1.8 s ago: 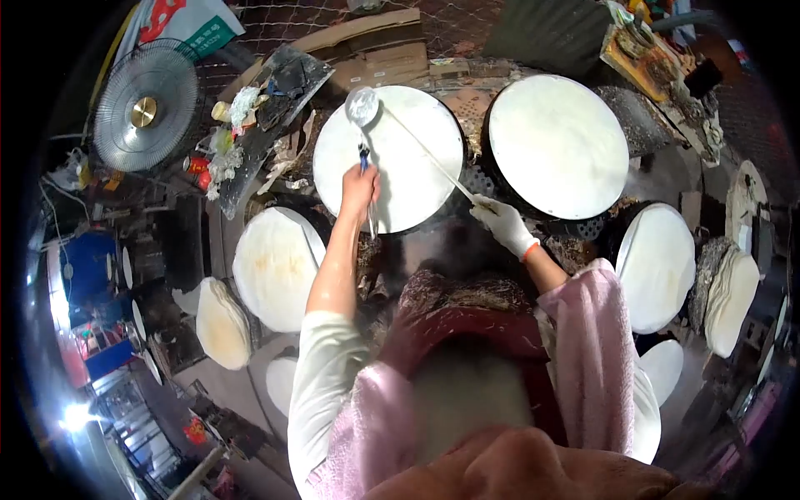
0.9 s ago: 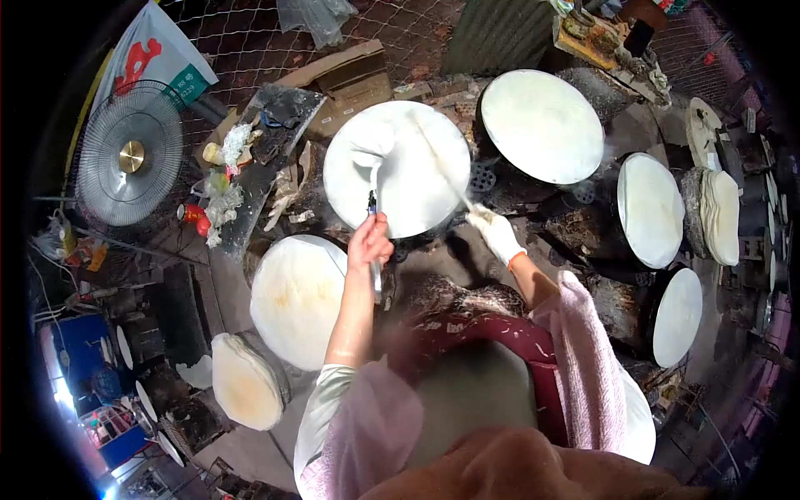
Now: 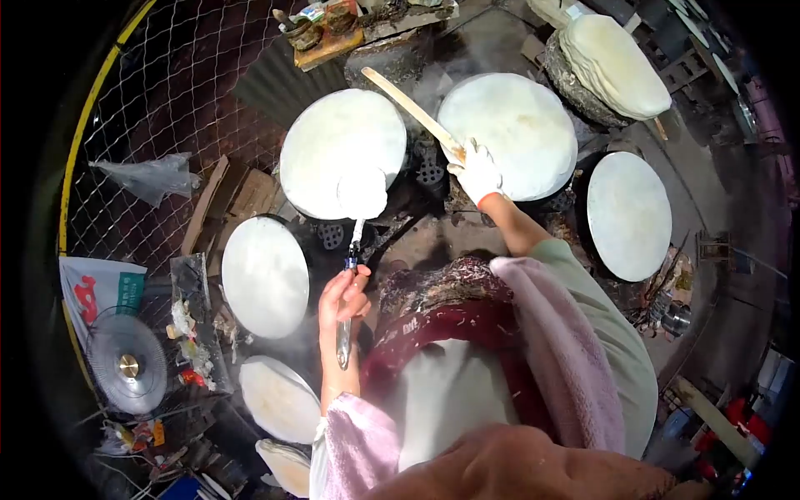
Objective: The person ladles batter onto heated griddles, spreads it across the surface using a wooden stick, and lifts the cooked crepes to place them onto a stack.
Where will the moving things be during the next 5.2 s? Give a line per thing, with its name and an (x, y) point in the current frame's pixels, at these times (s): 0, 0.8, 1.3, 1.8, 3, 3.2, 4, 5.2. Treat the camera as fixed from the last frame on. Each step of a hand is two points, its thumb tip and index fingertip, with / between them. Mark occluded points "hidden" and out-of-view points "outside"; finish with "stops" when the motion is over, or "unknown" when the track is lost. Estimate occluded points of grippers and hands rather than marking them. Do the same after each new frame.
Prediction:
metal ladle with blue-trimmed handle: (355, 244) (397, 143) (505, 106) (559, 110) (440, 117) (416, 121) (408, 166) (405, 194)
long flat wooden stick: (414, 111) outside (685, 97) (683, 67) (556, 141) (524, 123) (506, 123) (513, 144)
pale thin crepe: (510, 135) (591, 47) (620, 56) (615, 65) stops
left hand: (345, 271)/(364, 270) (389, 162)/(405, 170) (498, 128)/(513, 136) (556, 127)/(564, 138) (441, 144)/(438, 146) (424, 158)/(422, 160) (423, 202)/(421, 206) (428, 226)/(426, 231)
right hand: (455, 165)/(472, 142) outside (664, 94)/(669, 96) (666, 94)/(672, 93) (554, 191)/(555, 187) (536, 179)/(541, 172) (544, 174)/(541, 166) (575, 163)/(563, 156)

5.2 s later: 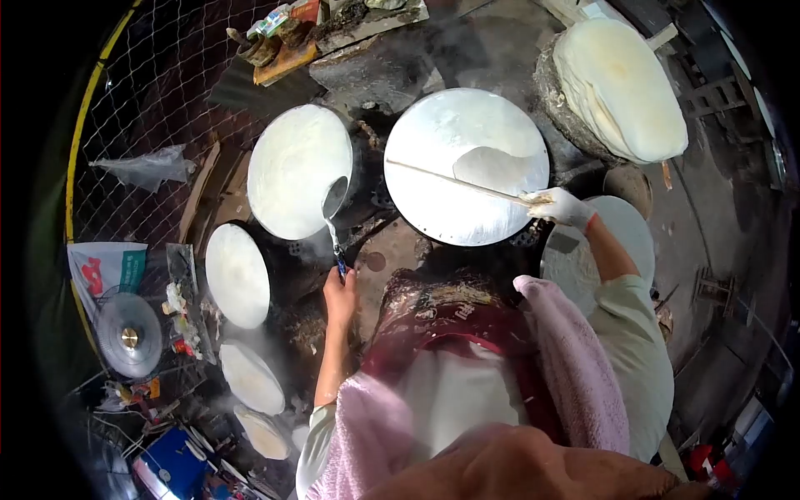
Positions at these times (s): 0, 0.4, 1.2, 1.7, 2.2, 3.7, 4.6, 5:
metal ladle with blue-trimmed handle: (334, 237) (352, 205) (405, 249) (303, 268) (312, 280) (361, 277) (449, 177) (435, 213)
long flat wooden stick: (462, 182) (460, 188) (483, 204) (461, 225) (487, 193) (509, 211) (512, 238) (467, 211)
left hand: (351, 271)/(351, 275) (361, 235)/(352, 236) (386, 286)/(382, 281) (315, 299)/(315, 302) (329, 310)/(329, 311) (378, 316)/(378, 317) (452, 197)/(449, 204) (445, 228)/(441, 230)
right hand: (531, 212)/(522, 199) (535, 212)/(528, 199) (492, 274)/(487, 275) (449, 252)/(449, 259) (487, 251)/(487, 259) (513, 276)/(514, 264) (498, 291)/(504, 281) (469, 277)/(469, 271)

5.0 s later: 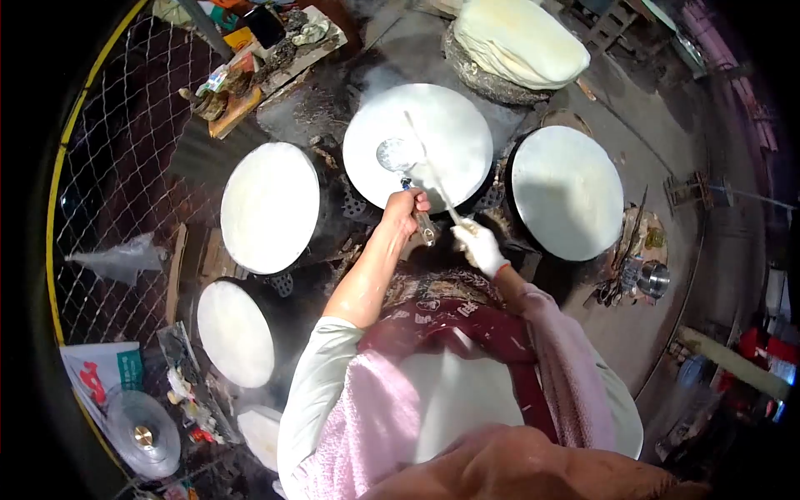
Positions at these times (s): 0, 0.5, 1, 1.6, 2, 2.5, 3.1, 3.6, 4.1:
metal ladle with blue-trimmed handle: (405, 179) (358, 240) (296, 449) outside outside outside outside outside outside
long flat wooden stick: (432, 172) (432, 195) (293, 314) (223, 405) (211, 490) outside outside outside outside
thin crepe with golden center: (260, 435) (260, 435) (260, 435) (273, 435) (254, 479) outside outside outside outside
white thin crepe: hidden (369, 490) (369, 490) (369, 490) (369, 490) (369, 490) (369, 490) (377, 491) outside
left hand: (418, 189)/(416, 192) (356, 262)/(371, 260) (314, 457)/(318, 450) outside outside outside outside outside outside
right hand: (457, 230)/(455, 227) (466, 221)/(463, 210) (354, 327)/(347, 315) (253, 402)/(246, 388) (219, 470)/(212, 467) outside (312, 496)/(309, 498) (342, 486)/(331, 481) outside

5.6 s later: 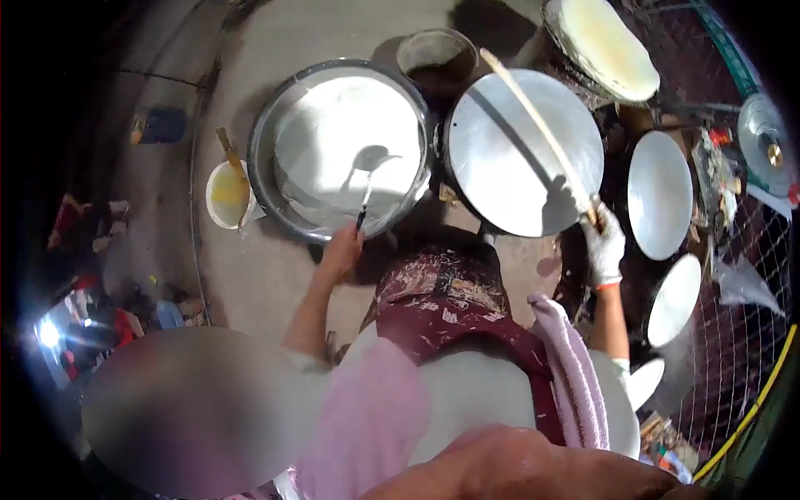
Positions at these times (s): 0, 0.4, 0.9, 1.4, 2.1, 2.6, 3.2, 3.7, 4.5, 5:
metal ladle with blue-trimmed handle: (365, 203) (387, 157) (394, 229) (275, 290) (440, 91) (591, 156) (488, 121) (467, 147) (446, 190) (444, 213)
long flat wooden stick: (542, 131) (502, 210) (427, 262) (457, 283) (572, 207) (605, 174) (603, 172) (562, 160) (560, 131) (542, 146)
left hand: (359, 232)/(357, 234) (380, 174)/(373, 175) (392, 238)/(399, 247) (262, 302)/(292, 315) (428, 107)/(435, 128) (593, 166)/(590, 176) (483, 163)/(480, 157) (466, 189)/(464, 188) (461, 228)/(457, 234) (463, 246)/(458, 252)
right hand: (587, 219)/(597, 200) (520, 286)/(533, 273) (453, 322)/(454, 318) (478, 343)/(491, 323) (543, 289)/(557, 275) (593, 242)/(611, 228) (595, 230)/(600, 223) (567, 210)/(564, 202) (594, 188)/(588, 180) (593, 188)/(583, 177)

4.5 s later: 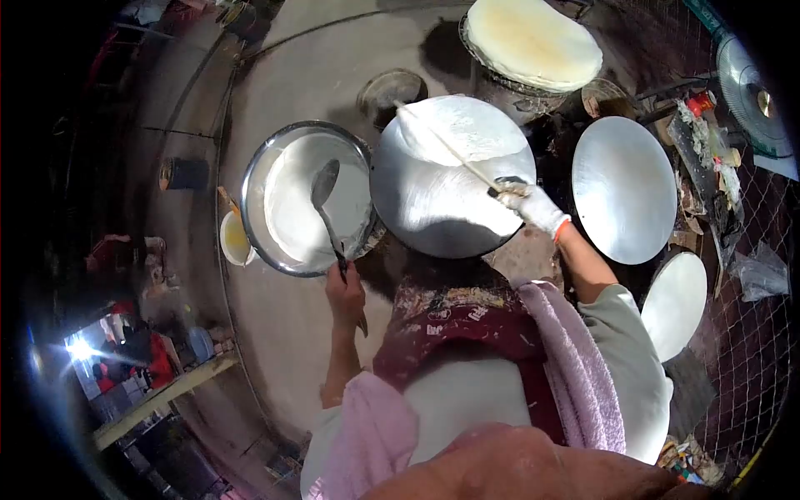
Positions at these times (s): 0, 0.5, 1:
metal ladle with blue-trimmed handle: (332, 235) (337, 253) (350, 208)
long flat wooden stick: (452, 152) (442, 172) (450, 183)
left hand: (349, 264)/(350, 269) (356, 279)/(356, 284) (359, 237)/(353, 239)
right hand: (502, 203)/(499, 195) (508, 202)/(500, 193) (526, 192)/(517, 184)

